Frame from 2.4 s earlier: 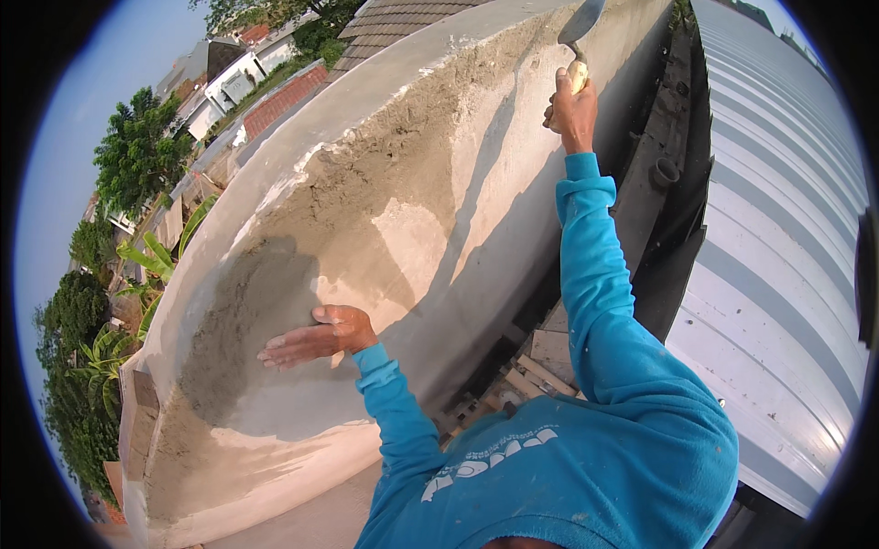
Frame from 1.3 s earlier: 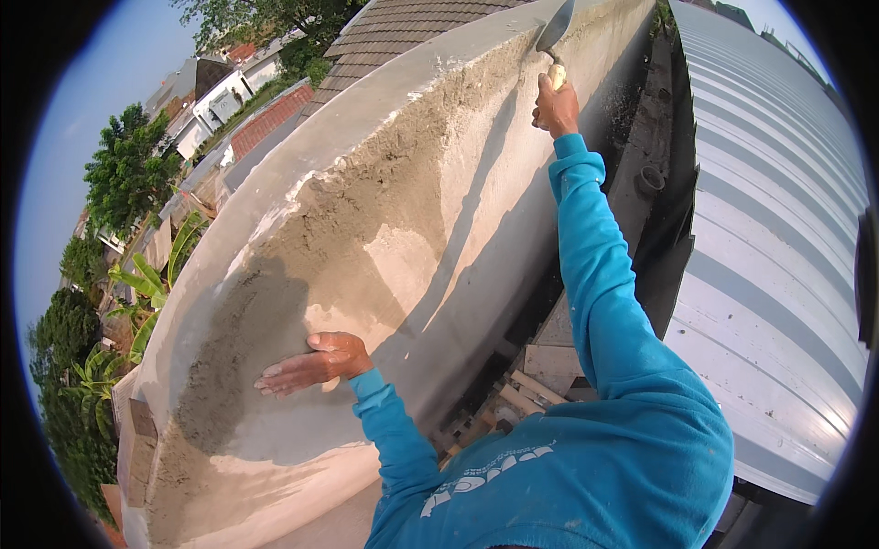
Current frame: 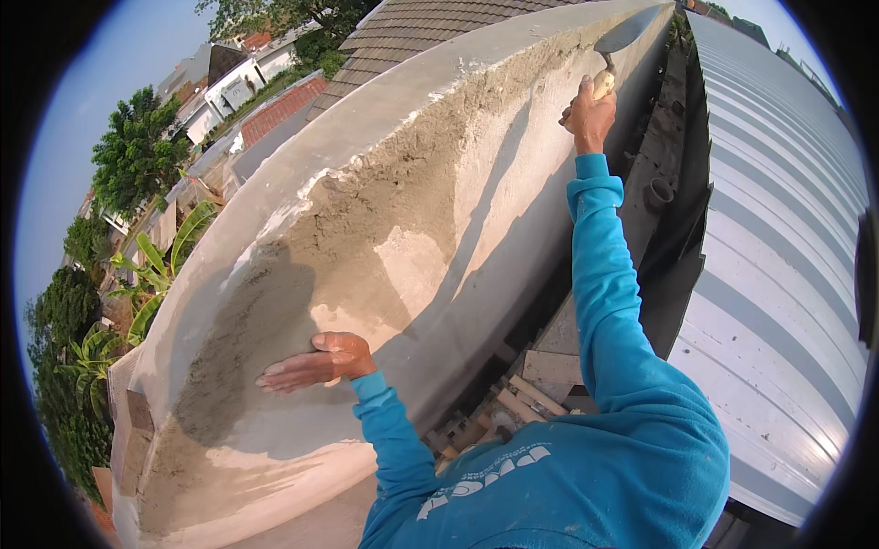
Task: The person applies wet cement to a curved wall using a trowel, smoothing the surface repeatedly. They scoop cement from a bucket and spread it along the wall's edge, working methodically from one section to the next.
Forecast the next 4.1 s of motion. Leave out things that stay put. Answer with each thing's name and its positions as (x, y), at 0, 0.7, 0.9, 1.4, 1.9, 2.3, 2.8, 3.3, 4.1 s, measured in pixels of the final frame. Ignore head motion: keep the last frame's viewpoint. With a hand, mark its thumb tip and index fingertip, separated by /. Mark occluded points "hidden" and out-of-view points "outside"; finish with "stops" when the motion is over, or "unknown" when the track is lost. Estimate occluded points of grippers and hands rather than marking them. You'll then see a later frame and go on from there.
steel trowel with pale handle: (611, 52) (571, 68) (590, 52) (563, 63) (575, 61) (566, 67) (589, 54) (561, 72) (578, 69)
right hand: (583, 80)/(586, 90) (558, 98)/(571, 109) (556, 89)/(568, 99) (547, 99)/(561, 106) (555, 93)/(565, 103) (546, 103)/(558, 112) (549, 94)/(560, 101) (541, 107)/(552, 114) (550, 106)/(560, 115)

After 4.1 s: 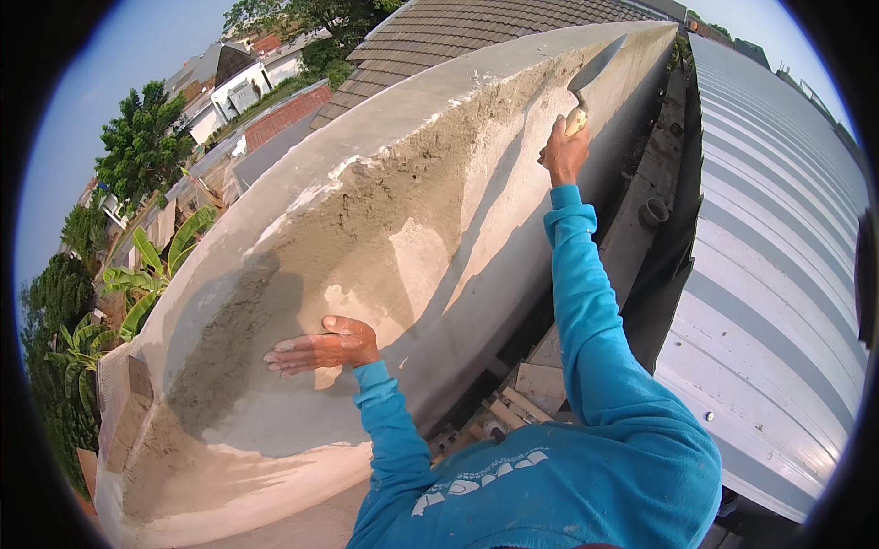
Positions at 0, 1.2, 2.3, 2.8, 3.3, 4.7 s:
steel trowel with pale handle: (581, 85) (577, 69) (581, 81) (539, 279) hidden (540, 232)
right hand: (554, 119)/(563, 128) (549, 113)/(560, 121) (545, 119)/(557, 128) (530, 302)/(534, 305) (540, 426)/(549, 424) (521, 259)/(525, 265)

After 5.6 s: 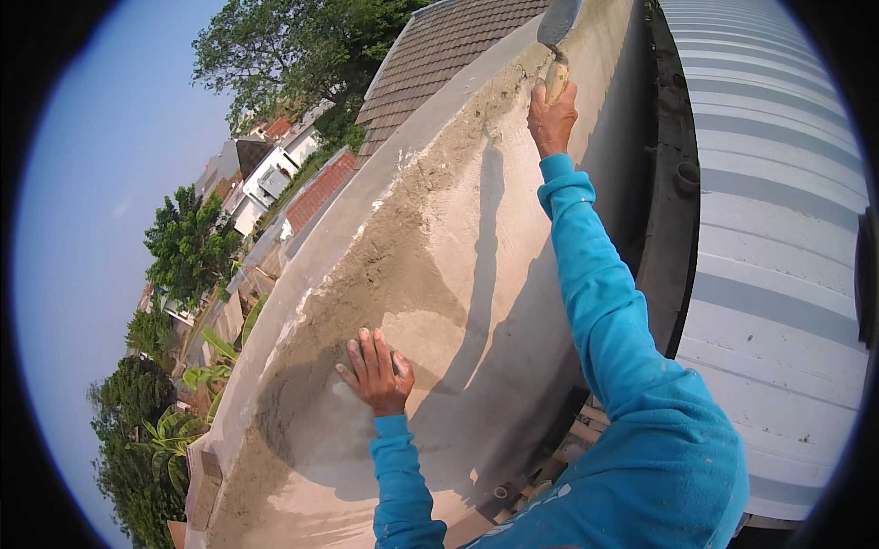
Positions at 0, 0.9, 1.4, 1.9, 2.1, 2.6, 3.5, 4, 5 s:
steel trowel with pale handle: (555, 44) (534, 64) (537, 62) (548, 43) (533, 62) (546, 33) (526, 76) (546, 53) (538, 53)
right hand: (537, 88)/(553, 90) (545, 87)/(560, 90) (537, 93)/(551, 96) (537, 90)/(553, 90) (537, 99)/(552, 101) (537, 89)/(553, 88) (531, 111)/(545, 109) (536, 100)/(550, 102) (533, 96)/(546, 100)

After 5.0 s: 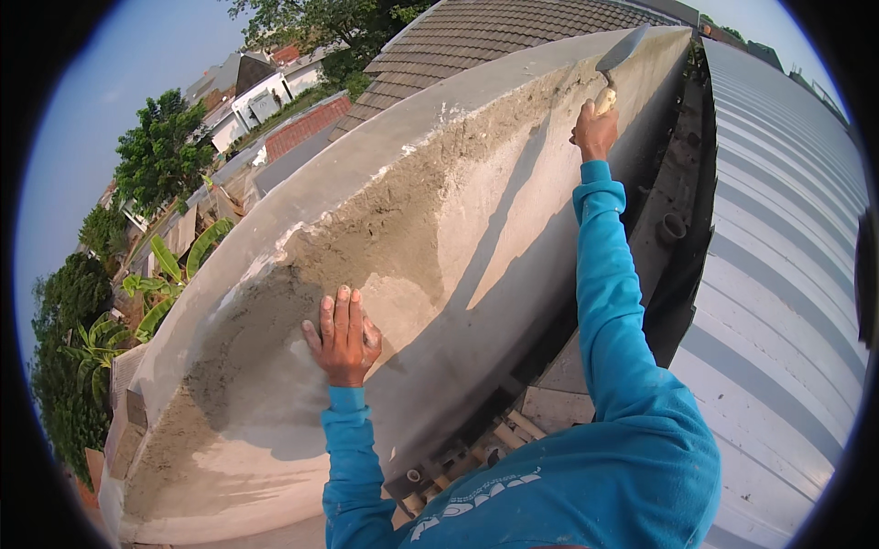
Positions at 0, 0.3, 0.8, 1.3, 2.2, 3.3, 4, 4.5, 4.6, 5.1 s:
steel trowel with pale handle: (607, 69) (597, 79) (582, 81) (587, 83) (645, 60) (634, 58) (642, 59) (603, 74) (627, 57) (618, 66)
right hand: (585, 104)/(594, 113) (577, 112)/(586, 121) (575, 119)/(586, 125) (572, 119)/(584, 126) (599, 90)/(606, 100) (606, 93)/(610, 103) (613, 84)/(614, 97) (599, 95)/(601, 110) (608, 86)/(610, 100) (609, 90)/(610, 102)

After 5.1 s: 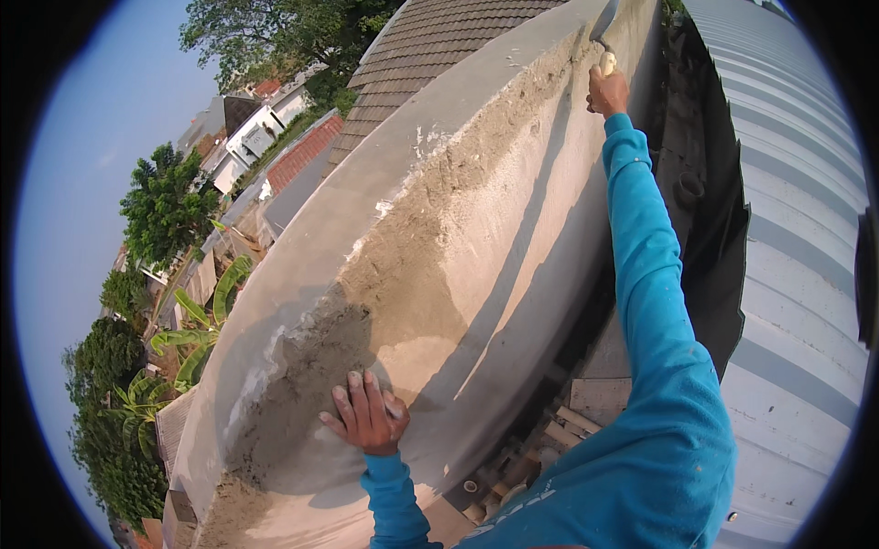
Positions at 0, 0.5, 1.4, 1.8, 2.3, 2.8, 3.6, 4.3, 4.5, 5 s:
steel trowel with pale handle: (599, 34) (590, 49) (578, 64) (593, 63) (600, 43) (609, 18) (610, 15) (612, 34) (598, 48) (598, 39)
right hand: (595, 63)/(600, 77) (588, 80)/(595, 90) (575, 96)/(587, 104) (592, 83)/(598, 95) (593, 67)/(595, 83) (599, 41)/(597, 61) (595, 44)/(598, 62) (600, 58)/(597, 75) (590, 64)/(589, 80) (590, 64)/(589, 80)

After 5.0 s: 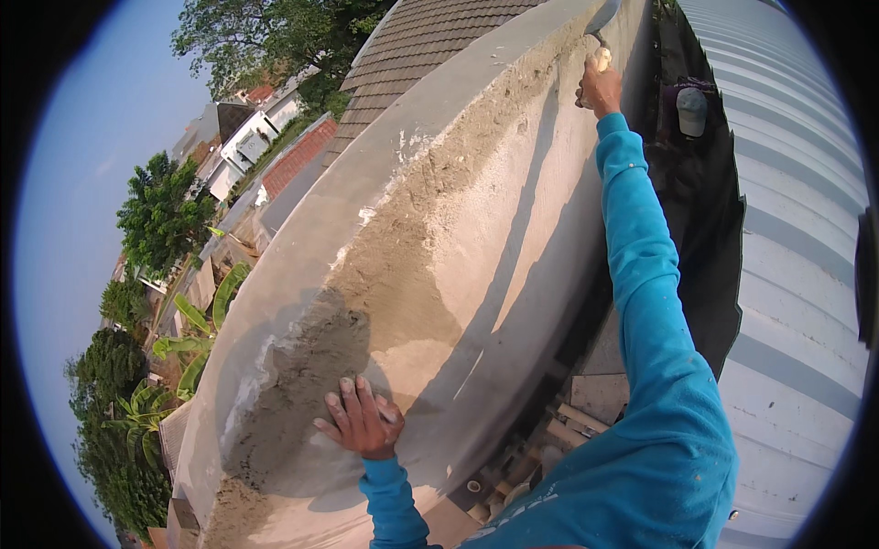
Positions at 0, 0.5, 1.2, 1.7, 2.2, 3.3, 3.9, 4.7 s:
steel trowel with pale handle: (596, 32) (601, 38) (578, 55) (589, 45) (586, 60) (568, 69) (550, 86) (536, 123)
left hand: (374, 397)/(357, 374) (375, 395)/(359, 371) (373, 385)/(365, 364) (376, 384)/(369, 363) (375, 382)/(366, 360) (376, 379)/(369, 359) (389, 380)/(382, 358) (393, 375)/(386, 354)
right hand: (588, 58)/(587, 74) (581, 70)/(583, 88) (567, 83)/(574, 97) (571, 85)/(577, 99) (566, 91)/(566, 107) (547, 118)/(558, 132) (529, 137)/(546, 152) (524, 168)/(541, 181)

